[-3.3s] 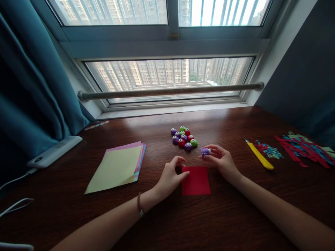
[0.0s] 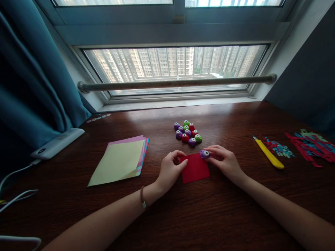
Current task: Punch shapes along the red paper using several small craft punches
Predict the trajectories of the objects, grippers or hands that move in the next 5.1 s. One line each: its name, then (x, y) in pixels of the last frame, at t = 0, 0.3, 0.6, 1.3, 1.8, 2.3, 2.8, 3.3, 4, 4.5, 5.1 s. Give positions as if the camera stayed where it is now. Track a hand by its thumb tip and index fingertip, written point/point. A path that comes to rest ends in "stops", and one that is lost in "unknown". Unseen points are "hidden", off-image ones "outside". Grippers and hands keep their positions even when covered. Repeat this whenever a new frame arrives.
purple craft punch: (205, 154) (204, 155) (204, 156) (204, 156) (204, 158) (204, 158) (205, 160) (205, 160) hidden hidden (205, 161)
left hand: (187, 160)/(186, 158) (187, 161)/(186, 159) (186, 160)/(186, 158) (187, 162)/(186, 160) (187, 165)/(188, 162) (188, 164)/(188, 160) (206, 176)/(206, 152) (205, 174)/(207, 150) (206, 174)/(204, 157) (207, 175)/(204, 158) (205, 175)/(207, 155)
right hand: (207, 158)/(204, 151) (207, 159)/(204, 152) (206, 160)/(203, 153) (206, 160)/(203, 153) (205, 162)/(202, 155) (205, 163)/(203, 156) (213, 148)/(210, 145) (213, 147)/(210, 145) (200, 137)/(197, 129) (200, 137)/(196, 129) (199, 134)/(196, 130)

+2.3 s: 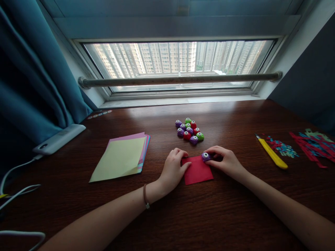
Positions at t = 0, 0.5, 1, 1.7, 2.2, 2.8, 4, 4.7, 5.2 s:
purple craft punch: (206, 157) (207, 159) (207, 159) hidden hidden (207, 160) (221, 139) (232, 126) (232, 126)
left hand: (190, 162)/(189, 158) (208, 175)/(209, 150) (207, 173)/(210, 149) (208, 172)/(206, 155) (209, 173)/(206, 157) (206, 174)/(210, 154) (203, 175)/(204, 149) (204, 181)/(204, 153) unknown
right hand: (207, 161)/(204, 154) (215, 147)/(212, 144) (215, 146)/(212, 143) (202, 135)/(199, 127) (202, 135)/(198, 127) (201, 132)/(198, 128) (221, 143)/(221, 137) (211, 152)/(210, 150) (208, 159)/(207, 158)

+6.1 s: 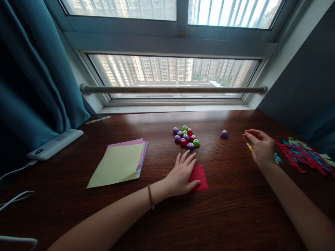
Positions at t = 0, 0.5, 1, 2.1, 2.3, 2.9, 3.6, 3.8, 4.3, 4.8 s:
red paper square: (196, 176) (196, 176) (196, 176) (196, 171) (196, 170) (194, 163) (193, 163) (193, 162) (192, 162) (191, 166)
green craft punch: (196, 143) (196, 143) (196, 143) (199, 146) (207, 148) (207, 154) (207, 155) (206, 156) (206, 157) (204, 160)
left hand: (200, 184)/(199, 162) (199, 178)/(199, 162) (199, 178)/(199, 162) (198, 175)/(194, 164) (197, 173)/(194, 163) (195, 167)/(190, 160) (194, 167)/(191, 160) (194, 167)/(191, 160) (193, 167)/(191, 160) (194, 166)/(191, 156)
right hand: (246, 134)/(248, 131) (286, 130)/(289, 127) (286, 134)/(284, 132) (199, 149)/(199, 144) (205, 154)/(205, 148) (206, 161)/(206, 154) (205, 163)/(207, 155) (205, 163)/(206, 156) (207, 163)/(205, 156) (206, 164)/(202, 158)

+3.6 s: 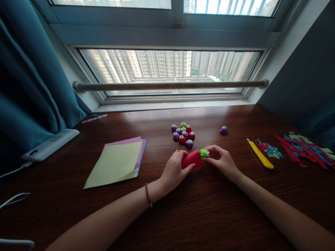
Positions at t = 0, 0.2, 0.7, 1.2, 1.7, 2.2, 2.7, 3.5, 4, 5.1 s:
red paper square: (191, 161) (191, 160) (190, 160) (189, 163) (190, 166) (191, 168) stops
green craft punch: (205, 153) (204, 154) (203, 156) (201, 159) (200, 159) (199, 162) stops
left hand: (193, 165)/(189, 158) (193, 165)/(189, 158) (192, 165)/(189, 158) (193, 164)/(189, 153) (195, 168)/(191, 155) (195, 171)/(191, 152) (197, 172)/(192, 159) (197, 172)/(195, 158) stops
right hand: (204, 160)/(206, 152) (204, 161)/(205, 154) (206, 161)/(204, 153) (205, 161)/(201, 155) (204, 163)/(200, 156) (202, 165)/(198, 159) stops

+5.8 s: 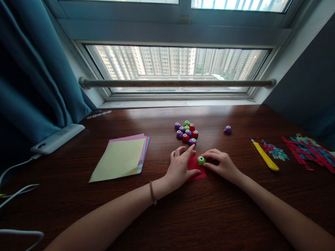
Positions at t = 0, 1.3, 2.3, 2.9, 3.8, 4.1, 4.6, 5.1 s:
left hand: (199, 172)/(195, 146) (200, 172)/(198, 148) (199, 172)/(206, 156) (203, 170)/(205, 157) (199, 167)/(206, 156) (200, 167)/(206, 157) (200, 169)/(202, 160) (200, 171)/(202, 160)
right hand: (205, 164)/(201, 158) (204, 164)/(201, 157) (204, 164)/(202, 159) (206, 143)/(201, 141) (202, 188)/(194, 176) (209, 175)/(201, 169) (191, 132)/(195, 127) (193, 134)/(196, 128)

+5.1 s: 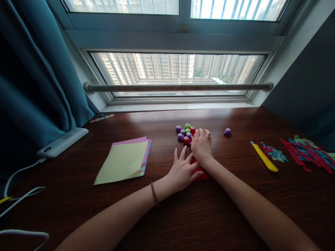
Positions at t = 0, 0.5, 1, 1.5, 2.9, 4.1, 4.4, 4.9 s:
green craft punch: hidden hidden (203, 162) (209, 150) (227, 136) stops
left hand: (202, 173)/(203, 162) (202, 174)/(204, 161) (199, 171)/(204, 155) (200, 172)/(198, 159) stops
right hand: (194, 137)/(197, 131) (193, 137)/(194, 132) (203, 163)/(200, 151) (210, 152)/(208, 146) (203, 161)/(202, 162) (267, 135)/(268, 133) (265, 141)/(268, 141) (233, 136)/(233, 135)

